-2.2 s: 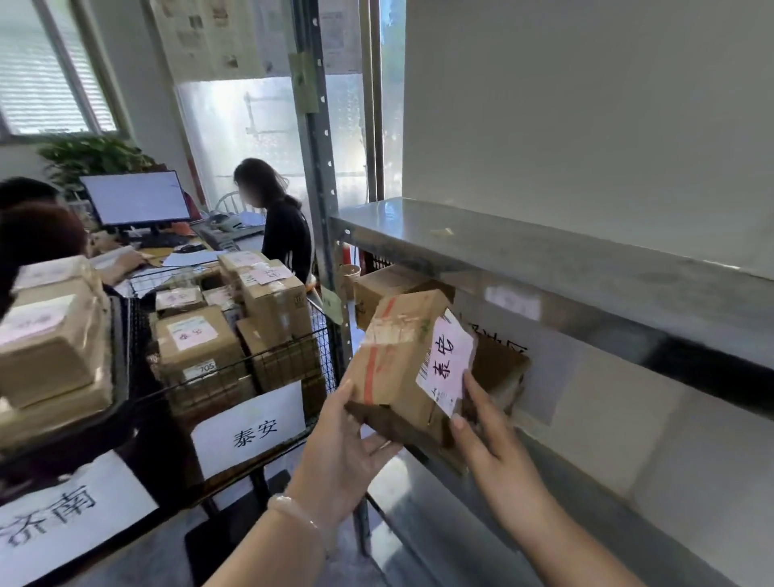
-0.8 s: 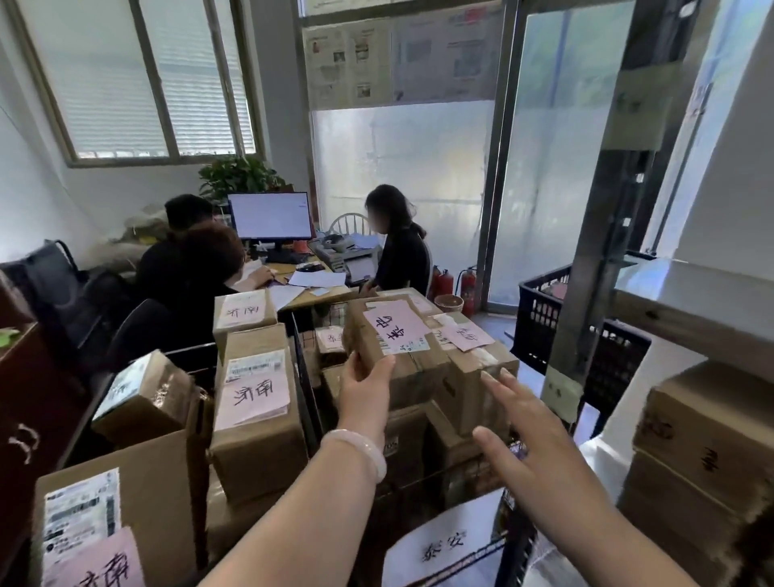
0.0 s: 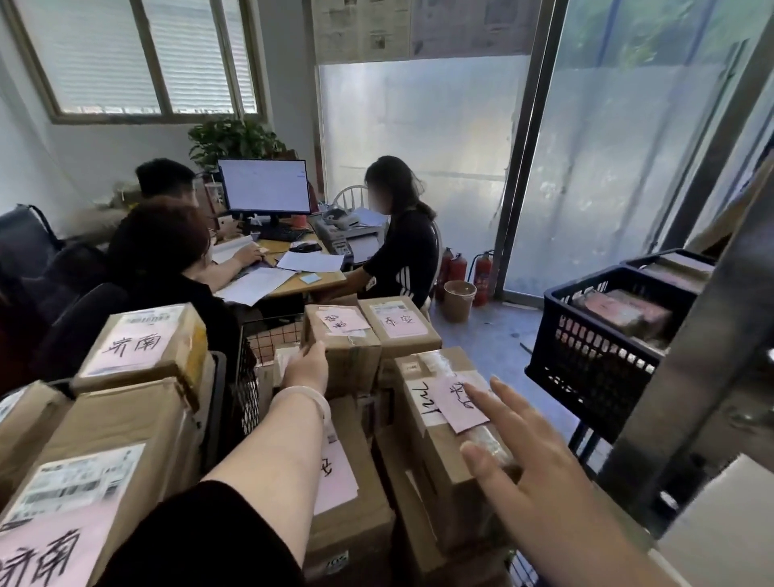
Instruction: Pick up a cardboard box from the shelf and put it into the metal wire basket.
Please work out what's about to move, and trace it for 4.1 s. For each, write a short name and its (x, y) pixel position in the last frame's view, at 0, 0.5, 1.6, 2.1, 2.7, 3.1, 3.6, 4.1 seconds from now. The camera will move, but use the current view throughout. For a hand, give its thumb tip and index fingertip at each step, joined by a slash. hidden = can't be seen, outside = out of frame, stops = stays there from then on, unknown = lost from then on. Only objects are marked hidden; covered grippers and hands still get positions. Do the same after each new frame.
cardboard box with patterned tape and pink 泰安 note: outside outside outside outside outside outside outside (352, 485)
left hand: (317, 346)/(312, 353) (373, 357)/(338, 334) unknown
right hand: (460, 441)/(460, 389) (448, 476)/(461, 398) unknown

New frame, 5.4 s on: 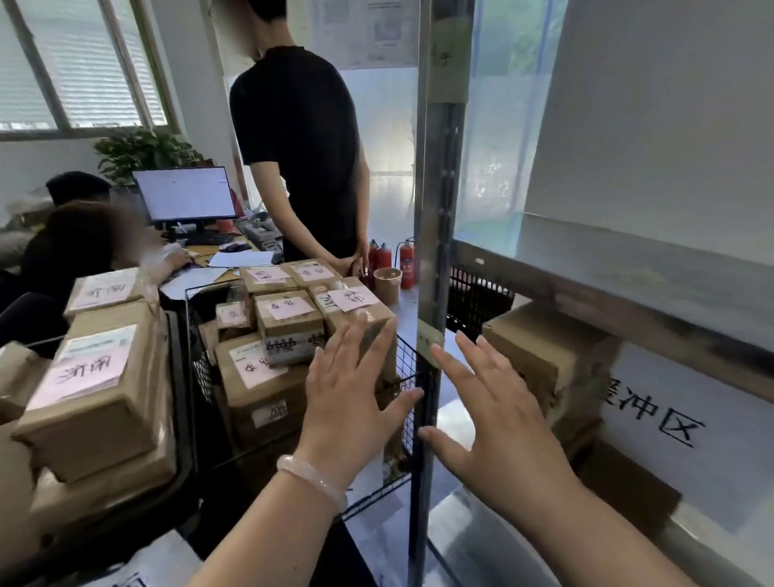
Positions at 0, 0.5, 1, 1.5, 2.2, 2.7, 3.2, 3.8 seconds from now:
cardboard box with blue 泰安 note: (623, 490) (623, 490) (644, 510) (660, 550) (578, 557) (374, 440) (234, 292) (216, 300)
left hand: (419, 384)/(390, 312) outside/(663, 491) (677, 573)/(649, 503) outside/(654, 527) (505, 580)/(565, 567) (350, 498)/(314, 442) (218, 297)/(215, 304) (203, 292)/(187, 312)
right hand: (418, 432)/(432, 343) outside outside outside outside/(696, 528) (394, 478)/(417, 386) (292, 325)/(308, 271) (265, 269)/(276, 233)

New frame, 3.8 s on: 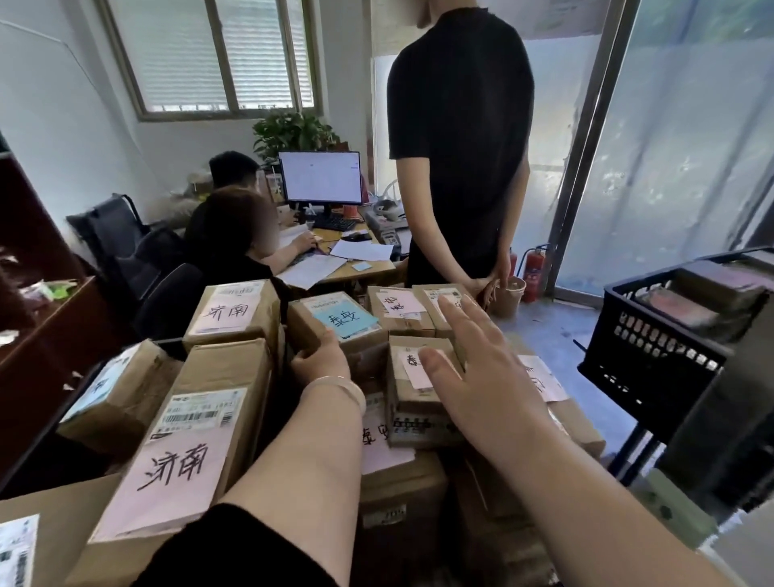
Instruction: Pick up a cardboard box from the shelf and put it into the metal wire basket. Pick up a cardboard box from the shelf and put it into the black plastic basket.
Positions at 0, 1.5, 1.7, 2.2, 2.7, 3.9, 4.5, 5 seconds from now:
cardboard box with black print and pink 济南 note: outside outside outside outside outside outside outside (91, 379)
left hand: (327, 327)/(306, 343) (493, 502)/(467, 404) outside/(605, 482) outside outside unknown
right hand: (420, 345)/(442, 286) outside/(561, 484) outside unknown

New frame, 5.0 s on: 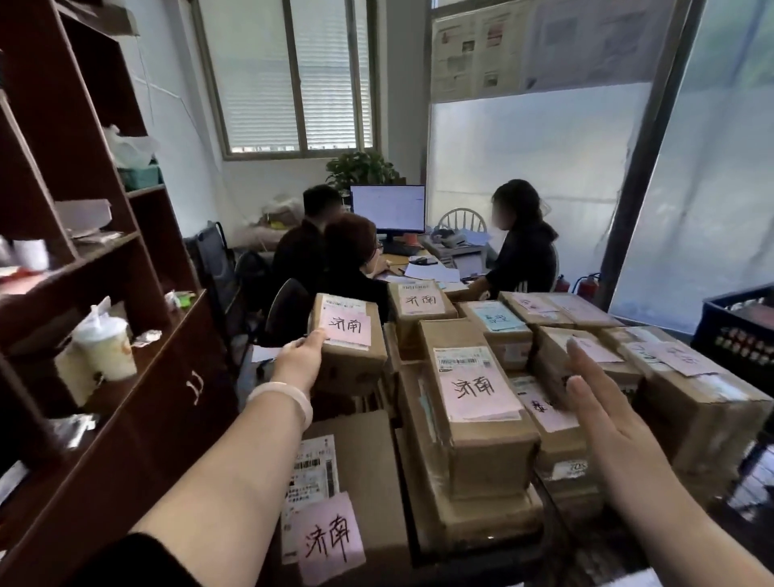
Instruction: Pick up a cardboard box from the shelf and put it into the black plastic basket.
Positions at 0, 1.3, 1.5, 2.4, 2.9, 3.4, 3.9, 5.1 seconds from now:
cardboard box with black print and pink 济南 note: (347, 341) (375, 354) stops
flat cardboard box with pink 济南 note: outside outside outside outside outside (713, 495) (357, 453) (377, 504)
left hand: (323, 326)/(323, 339) outside outside outside outside outside/(606, 495) (327, 480)/(330, 468) (614, 552)/(586, 442)
right hand: (572, 375)/(567, 333) outside outside outside outside outside (716, 520)/(687, 434) (729, 586)/(736, 474)

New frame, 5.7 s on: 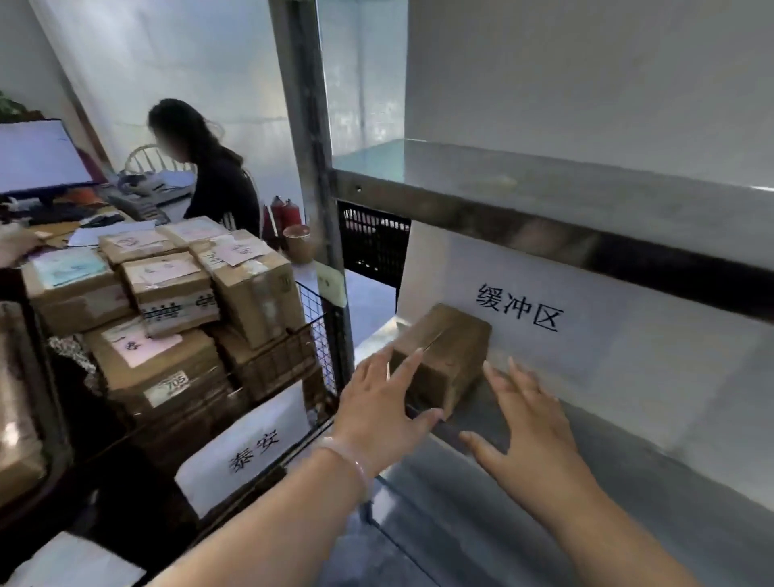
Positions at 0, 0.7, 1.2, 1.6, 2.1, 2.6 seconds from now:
taped cardboard box with blue 济南 note: (441, 357) (448, 368) (424, 363) (333, 352) outside outside
left hand: (440, 408)/(421, 342) (441, 383)/(415, 350) (367, 400)/(372, 377) (301, 406)/(266, 369) outside outside
right hand: (461, 427)/(490, 355) (527, 443)/(549, 392) (475, 378)/(489, 341) (379, 361)/(381, 302) outside outside

